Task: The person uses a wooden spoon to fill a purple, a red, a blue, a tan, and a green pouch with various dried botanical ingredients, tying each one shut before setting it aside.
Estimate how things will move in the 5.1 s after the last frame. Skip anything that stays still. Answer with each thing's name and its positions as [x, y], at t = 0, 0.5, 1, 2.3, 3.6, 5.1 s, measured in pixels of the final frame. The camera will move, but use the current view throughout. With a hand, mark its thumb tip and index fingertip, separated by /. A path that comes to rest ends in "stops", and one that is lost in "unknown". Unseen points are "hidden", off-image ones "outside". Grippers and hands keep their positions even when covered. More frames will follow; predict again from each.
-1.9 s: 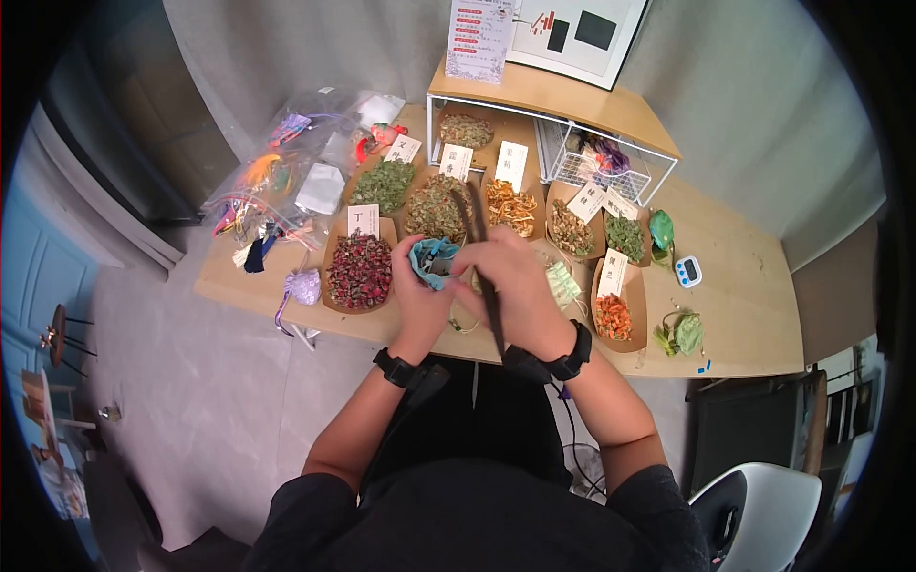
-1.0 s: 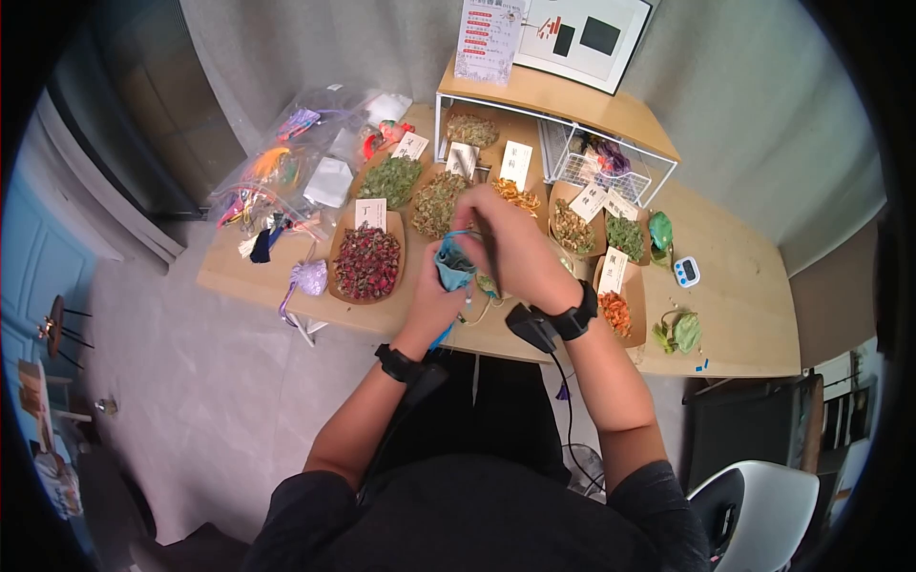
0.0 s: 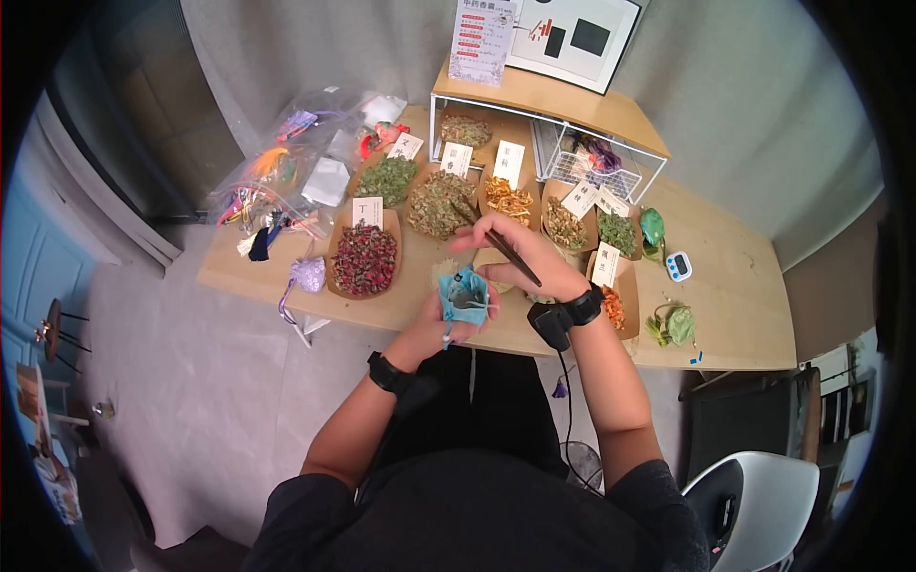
blue drawstring pouch: [464, 296] [470, 323] [461, 284] [442, 257] [433, 254] [434, 256]
dark wooden tongs: [501, 246] [501, 243] [494, 309] [477, 208] [479, 213] [490, 200]
left hand: [480, 327]/[488, 292] [482, 372]/[503, 317] [495, 305]/[467, 254] [454, 269]/[434, 243] stops
right hand: [487, 269]/[480, 247] [474, 244]/[485, 229] [487, 330]/[479, 314] [474, 211]/[471, 204] [477, 219]/[475, 209] [507, 193]/[497, 198]

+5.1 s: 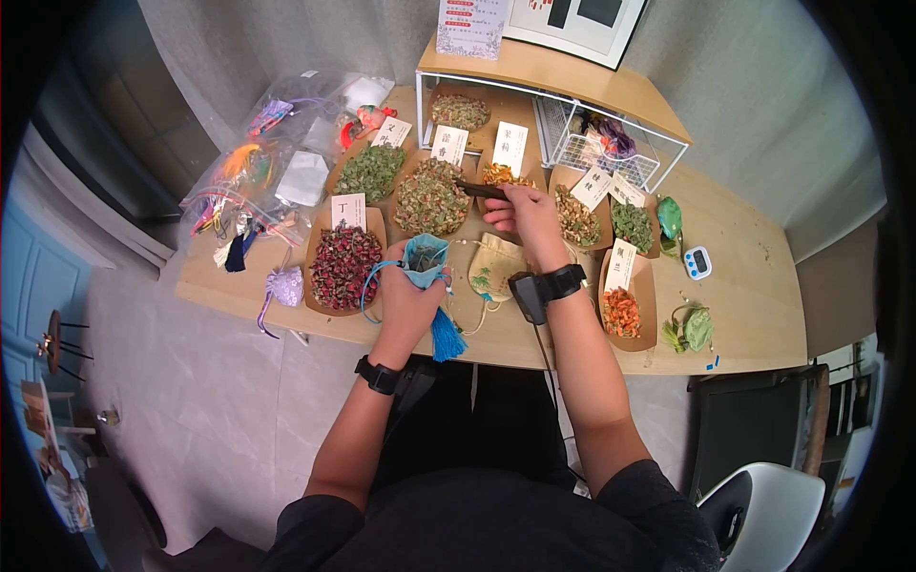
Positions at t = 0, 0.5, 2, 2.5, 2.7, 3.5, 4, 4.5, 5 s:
dark wooden tongs: [490, 193] [486, 192] [476, 184] [465, 202] [464, 233] [490, 200] [490, 200] [486, 205] [478, 202]
right hand: [509, 184]/[498, 190] [500, 189]/[491, 190] [483, 182]/[486, 199] [476, 200]/[478, 218] [477, 230]/[481, 248] [500, 199]/[516, 211] [500, 192]/[520, 193] [491, 198]/[510, 204] [481, 198]/[496, 212]

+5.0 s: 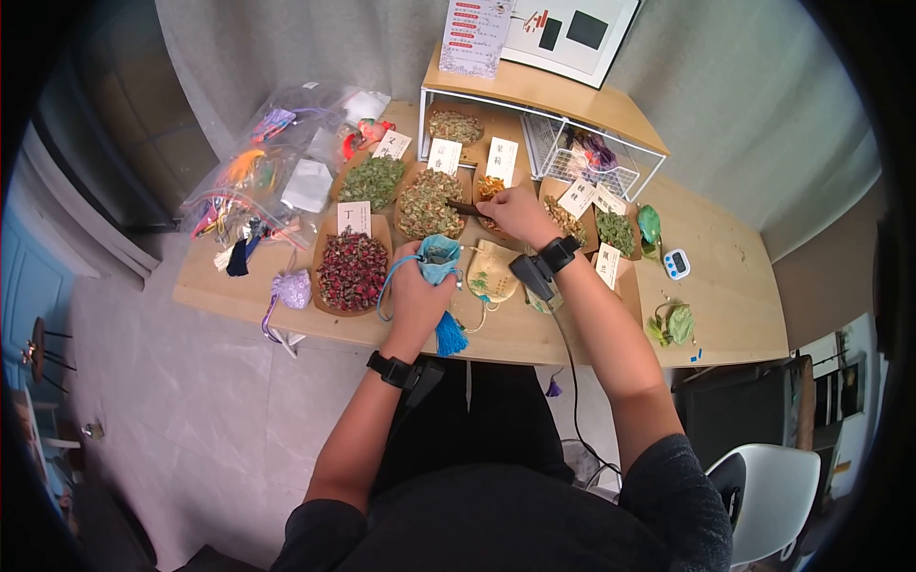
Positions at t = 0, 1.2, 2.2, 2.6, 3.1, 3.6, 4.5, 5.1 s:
dark wooden tongs: [477, 210] [474, 205] [469, 202] [476, 230] [470, 247] [465, 247] [482, 222] [473, 222]
right hand: [480, 206]/[493, 219] [474, 198]/[487, 222] [475, 196]/[491, 220] [482, 222]/[502, 248] [481, 243]/[504, 246] [489, 252]/[492, 236] [496, 208]/[511, 214] [481, 218]/[494, 230]

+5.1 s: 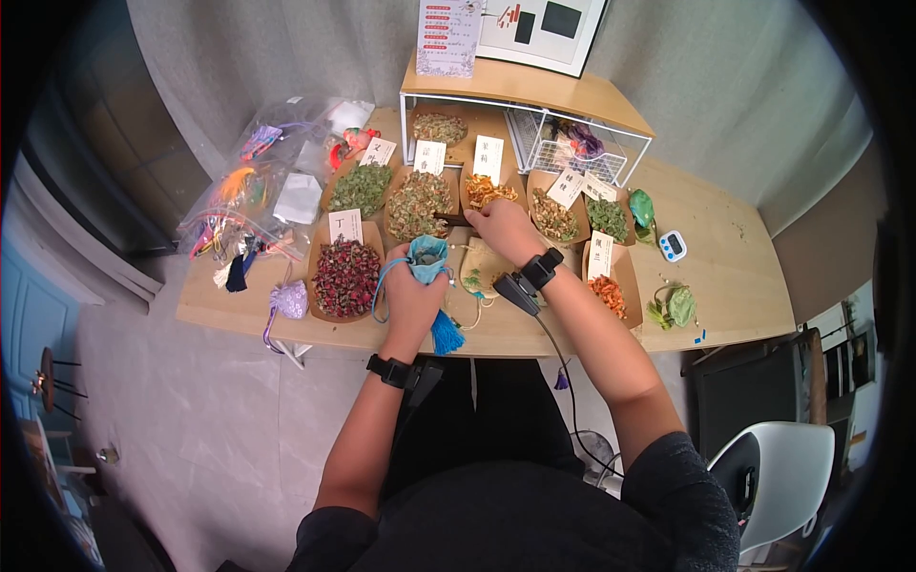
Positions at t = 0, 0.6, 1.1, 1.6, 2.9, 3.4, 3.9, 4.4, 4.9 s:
dark wooden tongs: [461, 220] [458, 213] [454, 202] [455, 200] [452, 248] [455, 240] [469, 216] [463, 227] [449, 228]
right hand: [469, 215]/[483, 227] [467, 210]/[479, 232] [464, 199]/[474, 221] [468, 197]/[481, 222] [460, 238]/[487, 246] [469, 232]/[484, 217] [483, 207]/[504, 221] [474, 215]/[496, 231] [459, 225]/[479, 240]

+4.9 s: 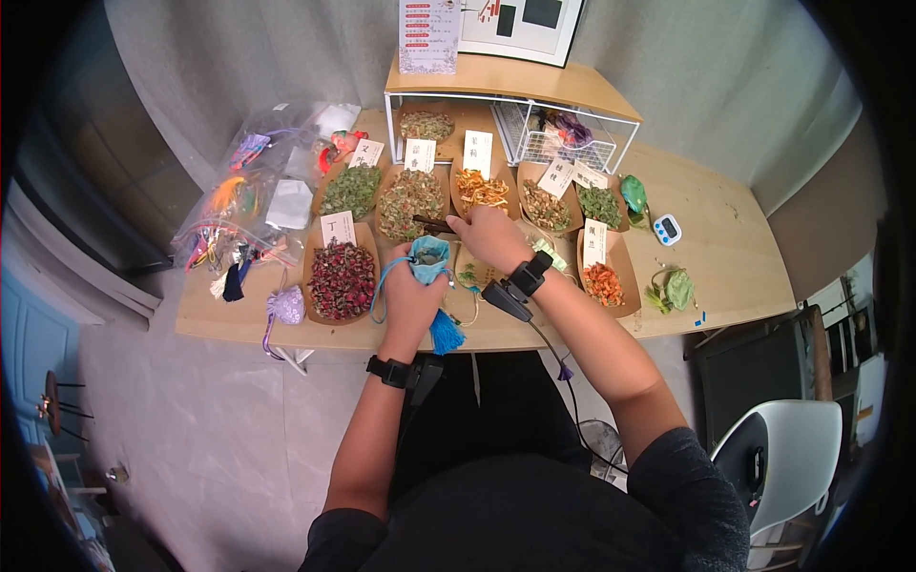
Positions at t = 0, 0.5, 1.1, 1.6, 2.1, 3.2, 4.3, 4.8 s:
dark wooden tongs: [441, 225] [436, 224] [437, 221] [440, 202] [441, 203] [447, 247] [455, 211] [470, 178]
right hand: [450, 221]/[472, 234] [444, 222]/[461, 238] [443, 219]/[458, 238] [450, 202]/[464, 222] [454, 203]/[469, 223] [465, 240]/[493, 246] [471, 201]/[492, 211] [480, 166]/[499, 177]

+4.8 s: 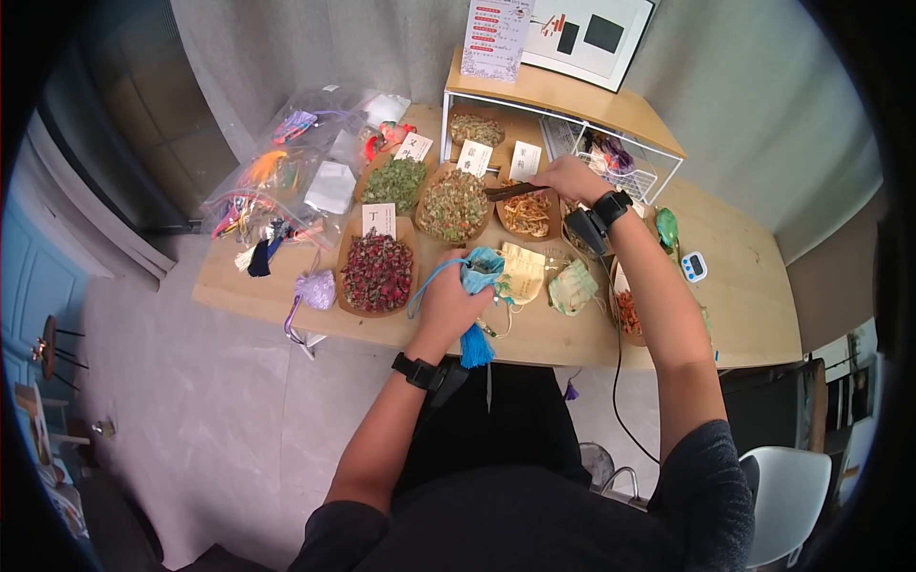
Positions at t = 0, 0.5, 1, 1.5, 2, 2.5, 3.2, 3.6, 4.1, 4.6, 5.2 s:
blue drawstring pouch: [481, 269] [481, 271] [482, 272] [482, 274] [482, 272] [466, 258] stops
dark wooden tongs: [518, 189] [504, 192] [498, 193] [493, 195] [491, 192] [485, 183] [491, 210] [484, 235] [493, 212] [508, 204] [497, 208]
left hand: [489, 284]/[471, 258] [489, 283]/[472, 258] [488, 284]/[472, 259] [487, 286]/[472, 259] [489, 288]/[472, 260] [483, 269]/[463, 247] stops
right hand: [530, 179]/[546, 192] [511, 184]/[526, 198] [507, 184]/[518, 187] [496, 187]/[511, 193] [492, 186]/[511, 196] [493, 176]/[513, 189] [498, 199]/[527, 213] [497, 227]/[519, 218] [522, 209]/[529, 198] [522, 195]/[537, 199] [507, 201]/[522, 207]

